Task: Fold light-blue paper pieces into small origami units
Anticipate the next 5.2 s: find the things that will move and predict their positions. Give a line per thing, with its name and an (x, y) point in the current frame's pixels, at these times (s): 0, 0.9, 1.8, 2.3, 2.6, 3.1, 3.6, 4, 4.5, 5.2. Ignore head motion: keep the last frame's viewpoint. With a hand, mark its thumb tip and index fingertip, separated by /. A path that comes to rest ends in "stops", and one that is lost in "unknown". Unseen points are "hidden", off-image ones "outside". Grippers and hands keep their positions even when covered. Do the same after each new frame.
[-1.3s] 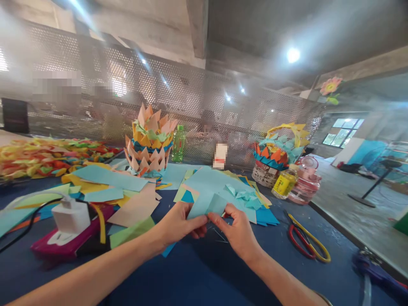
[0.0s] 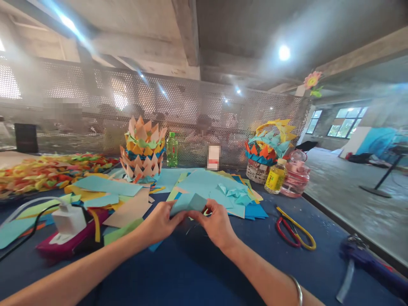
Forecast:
light-blue origami paper: (189, 203) (196, 190) (196, 189) (202, 189) (204, 188) (201, 189) (202, 189) stops
left hand: (188, 212)/(183, 221) (206, 204)/(199, 209) (207, 201)/(199, 208) (198, 204)/(199, 184) (188, 202)/(203, 182) (195, 199)/(206, 200) (194, 201)/(206, 199) (201, 200)/(200, 200) (199, 198)/(196, 195) (200, 197)/(196, 197)
right hand: (192, 210)/(198, 217) (207, 198)/(214, 206) (207, 197)/(210, 204) (210, 199)/(213, 205) (212, 198)/(213, 203) (209, 199)/(208, 206) (208, 201)/(210, 204) (205, 204)/(207, 205) (201, 206)/(204, 210) (200, 206)/(202, 212)

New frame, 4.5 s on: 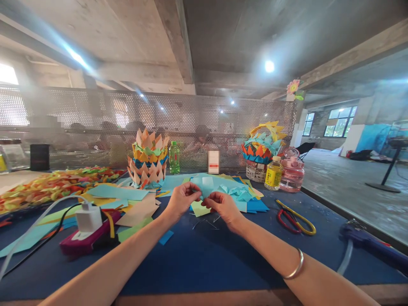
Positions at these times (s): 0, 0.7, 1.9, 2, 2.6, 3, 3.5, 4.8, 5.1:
light-blue origami paper: (207, 186) (206, 187) (208, 187) (208, 188) (207, 187) (206, 188) (202, 188) (193, 185) (203, 192)
left hand: (202, 193)/(199, 191) (203, 192)/(199, 193) (202, 194)/(200, 194) (203, 194)/(201, 194) (204, 192)/(196, 178) (203, 189)/(202, 189) (206, 197)/(204, 200) (202, 190)/(201, 192) (205, 194)/(202, 199)
right hand: (205, 200)/(207, 204) (204, 200)/(206, 206) (202, 201)/(206, 208) (202, 202)/(206, 207) (202, 203)/(205, 209) (203, 203)/(205, 211) (200, 204)/(204, 210) (206, 202)/(209, 193) (218, 197)/(209, 183)

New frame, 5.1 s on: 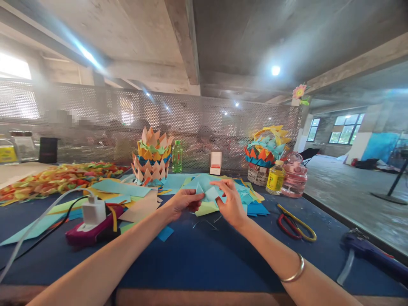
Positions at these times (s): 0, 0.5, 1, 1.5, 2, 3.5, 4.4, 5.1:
left hand: (206, 194)/(203, 199) (202, 188)/(201, 190) (203, 189)/(202, 191) (204, 190)/(204, 191) (207, 194)/(205, 194) (207, 194)/(205, 193) (210, 197)/(206, 201) (209, 200)/(202, 203)
right hand: (220, 197)/(211, 184) (210, 197)/(205, 192) (207, 200)/(203, 199) (208, 196)/(212, 196) (210, 195)/(214, 200) (207, 197)/(215, 186) (209, 195)/(218, 186) (207, 197)/(214, 187)

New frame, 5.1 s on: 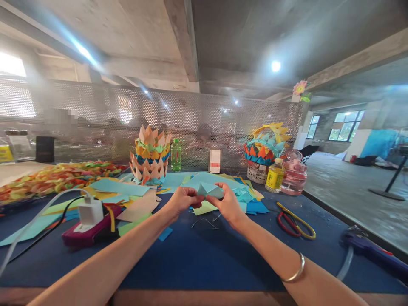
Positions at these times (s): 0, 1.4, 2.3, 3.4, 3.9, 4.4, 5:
light-blue origami paper: (210, 191) (205, 196) (201, 191) (202, 193) (203, 192) (201, 190) (200, 191)
left hand: (208, 199)/(201, 203) (204, 190)/(201, 193) (202, 191)/(199, 192) (206, 196)/(206, 197) (207, 198)/(207, 199) (205, 192)/(200, 196) (204, 193)/(202, 195)
right hand: (206, 197)/(213, 187) (210, 192)/(210, 197) (205, 201)/(202, 201) (205, 199)/(211, 188) (205, 199)/(210, 190) (203, 201)/(209, 201) (204, 199)/(209, 204)

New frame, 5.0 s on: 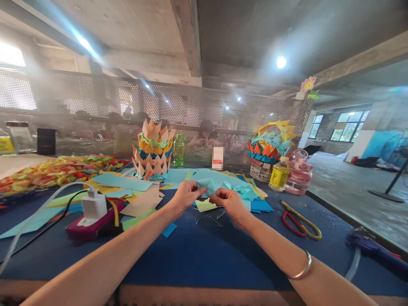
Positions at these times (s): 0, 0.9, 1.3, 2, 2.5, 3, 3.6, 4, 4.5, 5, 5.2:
light-blue origami paper: (205, 187) (211, 188) (211, 189) (212, 192) (209, 191) (208, 189) (210, 190) (213, 191) (208, 198) stops
left hand: (210, 189)/(207, 192) (215, 196)/(213, 197) (216, 196)/(207, 202) (214, 196)/(205, 201) (210, 185)/(205, 190) (212, 192)/(211, 193) (212, 189)/(208, 196) (213, 192)/(209, 198) (211, 187)/(212, 195) stops
right hand: (210, 195)/(214, 201) (212, 193)/(221, 199) (212, 193)/(220, 199) (216, 188)/(217, 187) (212, 196)/(217, 179) (211, 196)/(210, 190) (214, 191)/(215, 186) (212, 194)/(212, 183) (215, 192)/(208, 186) stops

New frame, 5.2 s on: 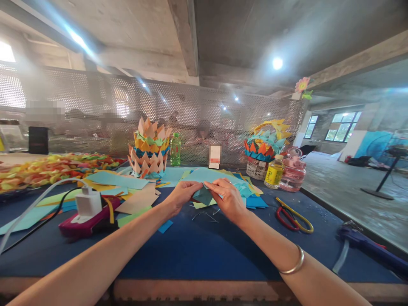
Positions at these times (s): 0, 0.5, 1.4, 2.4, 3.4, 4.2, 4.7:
right hand: (211, 189)/(202, 182) (211, 190)/(201, 185) (211, 186)/(213, 195) (213, 185)/(212, 193) (211, 187)/(211, 194) (205, 192)/(207, 198) (206, 192)/(209, 197)

